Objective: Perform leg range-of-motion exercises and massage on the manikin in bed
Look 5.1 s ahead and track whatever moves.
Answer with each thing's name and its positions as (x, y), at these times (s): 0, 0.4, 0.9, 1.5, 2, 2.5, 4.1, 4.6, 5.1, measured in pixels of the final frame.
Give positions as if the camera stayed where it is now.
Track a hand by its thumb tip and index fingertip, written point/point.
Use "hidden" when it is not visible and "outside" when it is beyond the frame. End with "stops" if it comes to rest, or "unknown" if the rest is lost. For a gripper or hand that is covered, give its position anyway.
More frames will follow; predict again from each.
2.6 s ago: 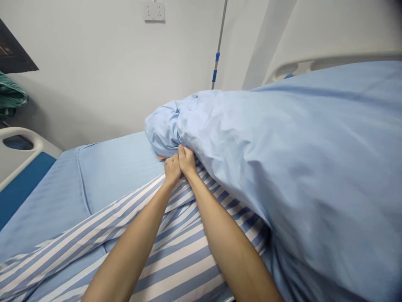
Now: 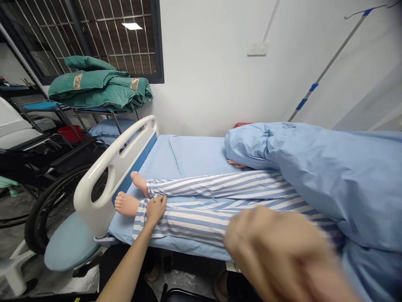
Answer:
left hand: (164, 197)/(165, 203) (159, 197)/(161, 201) (160, 191)/(160, 200) (156, 194)/(158, 200) (157, 192)/(158, 199) (160, 196)/(162, 200) (168, 194)/(170, 201) (172, 194)/(174, 200) (175, 193)/(177, 200)
right hand: (177, 223)/(182, 236) (158, 196)/(158, 207) (162, 195)/(158, 203) (157, 193)/(153, 201) (159, 193)/(155, 201) (163, 195)/(157, 202) (171, 193)/(165, 202) (175, 195)/(169, 203) (179, 193)/(172, 201)

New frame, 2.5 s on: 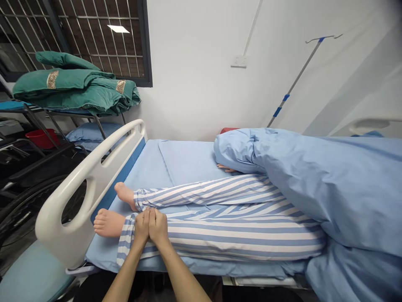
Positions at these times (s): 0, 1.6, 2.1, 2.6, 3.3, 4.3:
left hand: (150, 209)/(152, 214) (158, 206)/(161, 213) (163, 206)/(166, 213) (166, 205)/(168, 212) (176, 204)/(175, 217) (186, 205)/(186, 218)
right hand: (153, 208)/(147, 216) (162, 205)/(156, 216) (167, 207)/(160, 217) (171, 204)/(164, 214) (182, 207)/(178, 217) (193, 206)/(188, 217)

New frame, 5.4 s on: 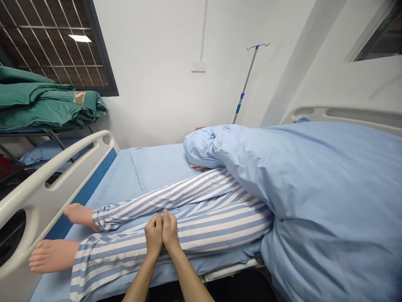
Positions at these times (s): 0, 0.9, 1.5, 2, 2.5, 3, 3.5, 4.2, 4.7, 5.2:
left hand: (160, 214)/(161, 226) (168, 206)/(170, 220) (173, 212)/(176, 222) (179, 206)/(183, 218) (188, 209)/(190, 217) (190, 209)/(192, 220) (193, 208)/(194, 219) (197, 208)/(201, 218) (206, 204)/(208, 218) (207, 206)/(210, 217)
right hand: (165, 209)/(162, 222) (175, 208)/(172, 220) (177, 211)/(173, 222) (187, 206)/(181, 216) (192, 208)/(187, 218) (194, 207)/(189, 218) (197, 209)/(192, 219) (200, 207)/(197, 216) (212, 205)/(210, 217) (209, 204)/(209, 214)

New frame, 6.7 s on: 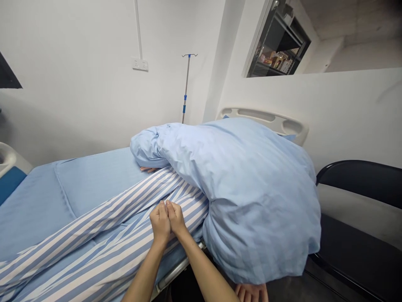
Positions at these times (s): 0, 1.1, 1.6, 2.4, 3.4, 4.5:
left hand: (162, 202)/(166, 216) (174, 197)/(176, 208) (175, 199)/(178, 209) (181, 191)/(184, 199) (23, 269)/(13, 295) outside
right hand: (168, 201)/(168, 213) (179, 196)/(178, 207) (176, 197)/(178, 207) (183, 190)/(183, 199) unknown

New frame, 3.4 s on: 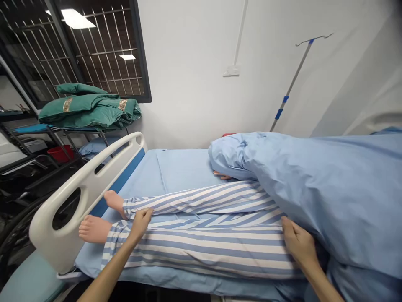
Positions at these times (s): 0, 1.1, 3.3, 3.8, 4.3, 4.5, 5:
left hand: (154, 208)/(149, 219) (135, 222)/(137, 225) (128, 219)/(135, 219) (134, 216)/(138, 218) (141, 210)/(143, 218) (142, 212)/(145, 219) (145, 214)/(149, 222)

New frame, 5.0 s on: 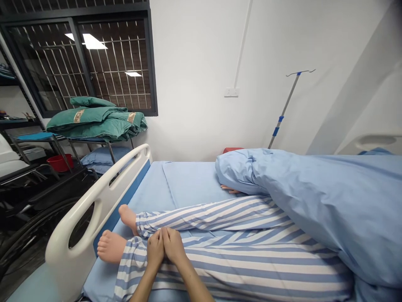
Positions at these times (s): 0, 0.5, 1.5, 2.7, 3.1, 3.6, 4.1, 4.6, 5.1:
left hand: (163, 231)/(167, 239) (172, 221)/(170, 233) unknown
right hand: (164, 227)/(160, 238) (176, 224)/(167, 236) (180, 231)/(175, 240) (189, 225)/(185, 235) (196, 229)/(188, 239) (203, 226)/(196, 237) (201, 225)/(197, 236) (217, 229)/(211, 241) (219, 226)/(215, 240)

